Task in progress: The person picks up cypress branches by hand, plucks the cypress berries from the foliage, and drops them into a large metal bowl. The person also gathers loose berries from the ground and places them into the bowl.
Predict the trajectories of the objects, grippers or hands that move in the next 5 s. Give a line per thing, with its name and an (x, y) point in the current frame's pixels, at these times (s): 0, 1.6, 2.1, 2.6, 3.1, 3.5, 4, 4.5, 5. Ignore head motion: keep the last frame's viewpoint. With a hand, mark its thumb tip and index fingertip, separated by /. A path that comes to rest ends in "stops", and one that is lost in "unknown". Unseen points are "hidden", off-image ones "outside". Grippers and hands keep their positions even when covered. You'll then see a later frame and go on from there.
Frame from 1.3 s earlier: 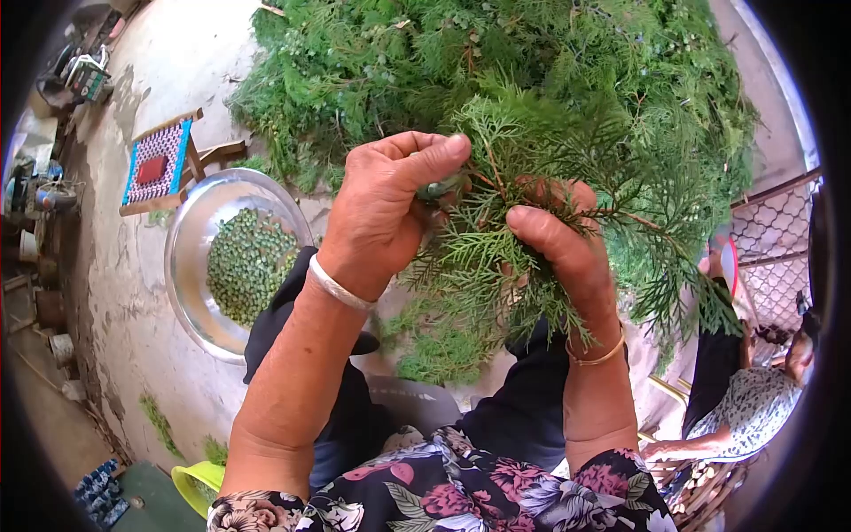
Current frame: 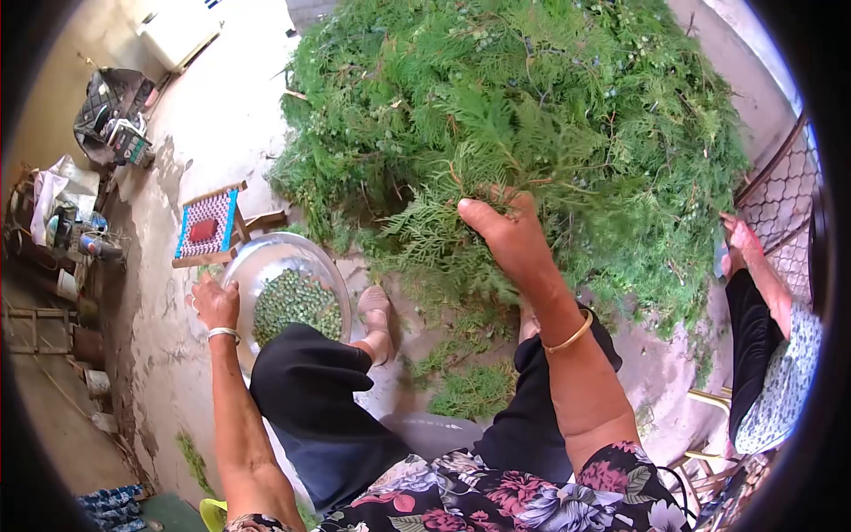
cypress sprig bunch: (492, 206) (454, 214) (459, 300) (464, 363) (482, 368) (471, 376) (486, 337) (473, 332) (468, 336)
left hand: (234, 281)/(207, 272) (473, 246)/(453, 235) (444, 331)/(443, 329) (461, 389)/(454, 361) (499, 373)/(494, 322) (483, 391)/(493, 379) (500, 336)/(514, 320) (472, 343)/(479, 328) (451, 339)/(452, 331)
right hand: (465, 203)/(461, 196) (469, 240)/(460, 205) (512, 234)/(511, 254) (544, 239)/(544, 256) (554, 247)/(556, 260) (567, 258)/(570, 267) (578, 256)/(579, 263) (562, 250)/(562, 250) (539, 242)/(541, 243)

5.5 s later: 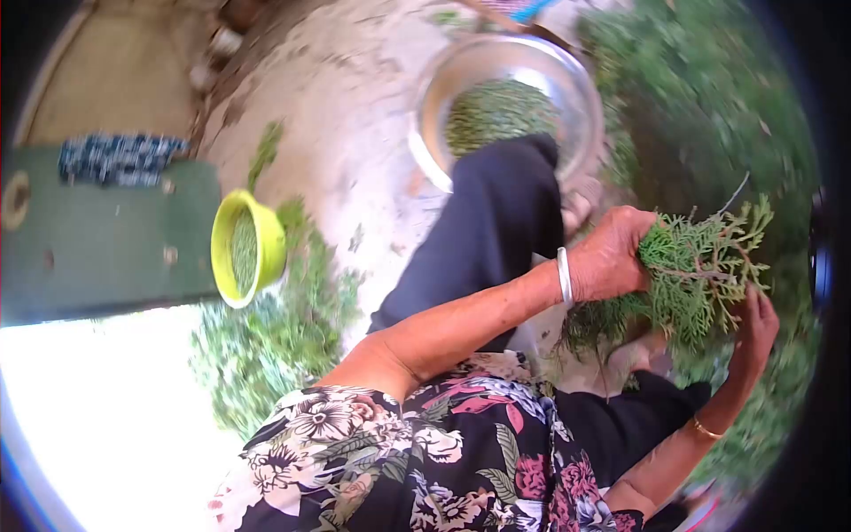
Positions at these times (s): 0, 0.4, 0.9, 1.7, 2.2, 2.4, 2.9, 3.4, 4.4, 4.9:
cypress sprig bunch: (678, 273) (320, 194) (263, 342) hidden hidden hidden hidden hidden hidden hidden
left hand: (652, 276)/(669, 253) (325, 208)/(319, 160) (253, 357)/(236, 349) (505, 145)/(508, 119) (610, 238)/(608, 234) (602, 240)/(605, 234) (628, 232)/(629, 224) (623, 221)/(622, 218) (621, 163)/(625, 158) (623, 190)/(628, 188)
right hand: (748, 285)/(740, 285) (639, 224)/(639, 226) (609, 263)/(615, 266) (702, 299)/(703, 298) (715, 322)/(727, 316) (693, 334)/(710, 316) (693, 332)/(710, 314) (696, 336)/(712, 320) (705, 336)/(719, 327) (707, 325)/(720, 308)

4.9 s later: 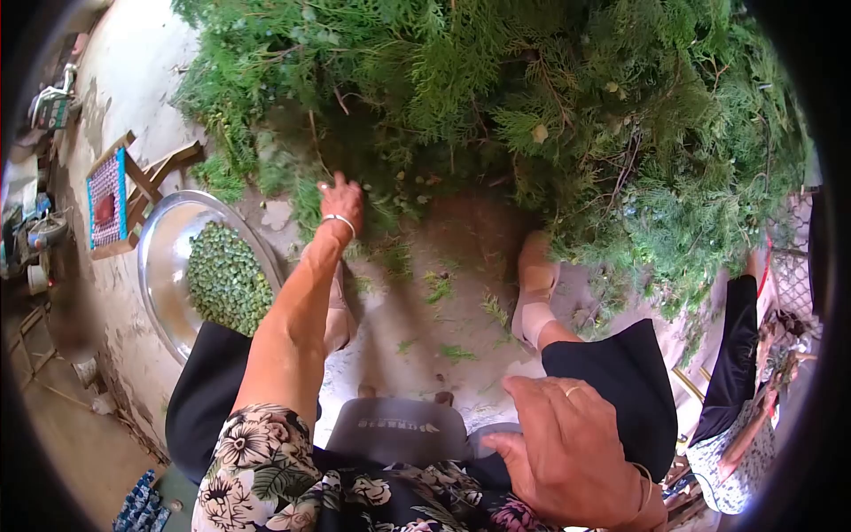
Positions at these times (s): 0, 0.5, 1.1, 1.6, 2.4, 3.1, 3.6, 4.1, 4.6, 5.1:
cypress branch with berries: (339, 153) (365, 187) (293, 204) (460, 97) (658, 332) (559, 429) (569, 379) (539, 365) (474, 464) (546, 366)
handful of green cypress berries: hidden hidden hidden hidden hidden outside (50, 415) (127, 439) (213, 445) (213, 456)
left hand: (350, 204)/(353, 193) (348, 234)/(343, 215) (185, 500)/(262, 432) unknown
right hand: (497, 443)/(514, 386) (531, 422)/(554, 411) (427, 440)/(491, 367) (548, 410)/(712, 289) (620, 487)/(571, 461) outside (645, 500)/(579, 478) (495, 488)/(453, 455) outside (535, 502)/(499, 449)

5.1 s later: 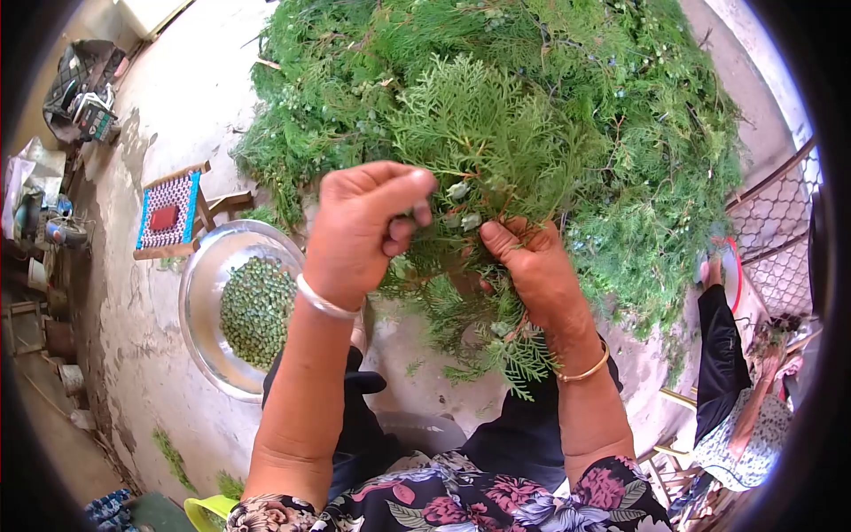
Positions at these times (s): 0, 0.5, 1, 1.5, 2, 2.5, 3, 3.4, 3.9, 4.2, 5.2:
cypress branch with berries: (481, 206) (471, 216) (493, 205) (487, 211) (481, 214) (491, 208) (494, 206) (515, 200) (539, 184) (529, 195) (484, 191)
handful of green cypress berries: (400, 203) (400, 206) (320, 160) (340, 169) (364, 181) (376, 195) (389, 209) (399, 220) hidden hidden hidden
left hand: (413, 172)/(425, 178) (399, 160)/(405, 179) (313, 134)/(330, 140) (472, 207)/(460, 193) (357, 145)/(381, 147) (472, 218)/(457, 213) (449, 197)/(445, 203) (413, 176)/(424, 183) (515, 272)/(501, 274) (437, 183)/(432, 188) (451, 207)/(440, 210)
right hand: (484, 221)/(472, 218) (464, 233)/(455, 238) (497, 219)/(479, 225) (476, 238)/(468, 226) (479, 226)/(472, 226) (481, 225)/(469, 232) (478, 228)/(470, 228) (522, 196)/(510, 195) (555, 180)/(546, 191) (541, 190)/(538, 201) (477, 234)/(470, 227)

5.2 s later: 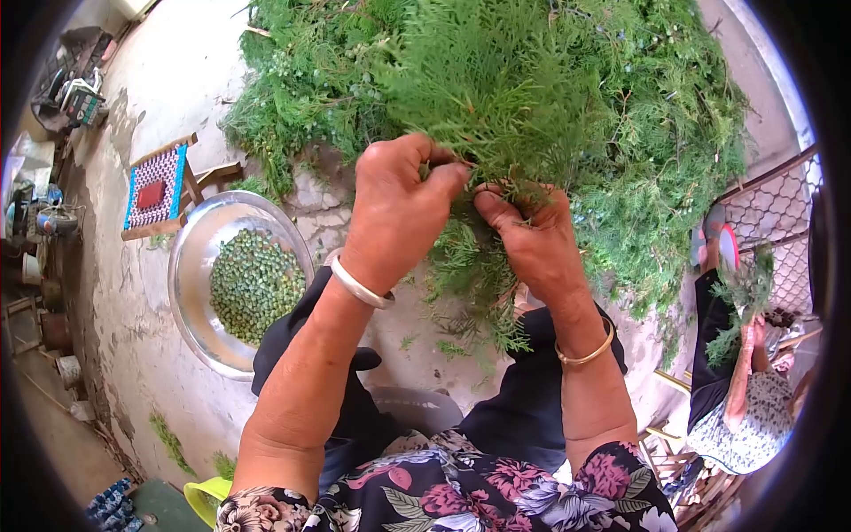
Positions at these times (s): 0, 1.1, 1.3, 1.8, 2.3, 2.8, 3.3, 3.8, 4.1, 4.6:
cypress branch with berries: (492, 153) (500, 165) (498, 168) (499, 176) (488, 175) (534, 145) (534, 161) (528, 156) stops
left hand: (455, 169)/(443, 172) (459, 174)/(457, 178) (476, 197)/(470, 197) (266, 155)/(269, 145) (199, 223)/(184, 204) (484, 281)/(513, 248) (458, 219)/(457, 208) (434, 223)/(448, 207) (502, 301)/(495, 256) (486, 269)/(487, 232)
right hand: (483, 200)/(475, 192) (489, 202)/(487, 191) (486, 205)/(485, 195) (520, 172)/(526, 166) (512, 165)/(519, 163) (541, 136)/(539, 140) (541, 146)/(551, 148) (550, 147)/(558, 153) (543, 143)/(555, 143) (531, 148)/(537, 143)

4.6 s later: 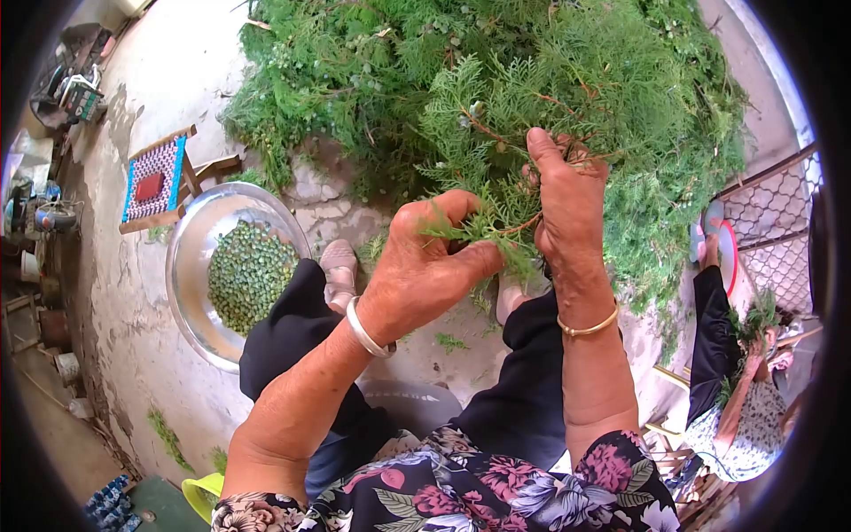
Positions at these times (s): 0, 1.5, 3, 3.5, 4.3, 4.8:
cypress branch with berries: (525, 140) (568, 151) (507, 163) (495, 166) (503, 165) (501, 157)
left hand: (488, 251)/(489, 214) (495, 262)/(476, 257) (401, 174)/(399, 161) (441, 173)/(435, 197) (382, 152)/(393, 155) (434, 206)/(430, 193)
right hand: (532, 132)/(538, 127) (593, 119)/(597, 128) (533, 155)/(540, 161) (496, 161)/(509, 164) (520, 164)/(529, 153) (496, 190)/(491, 177)

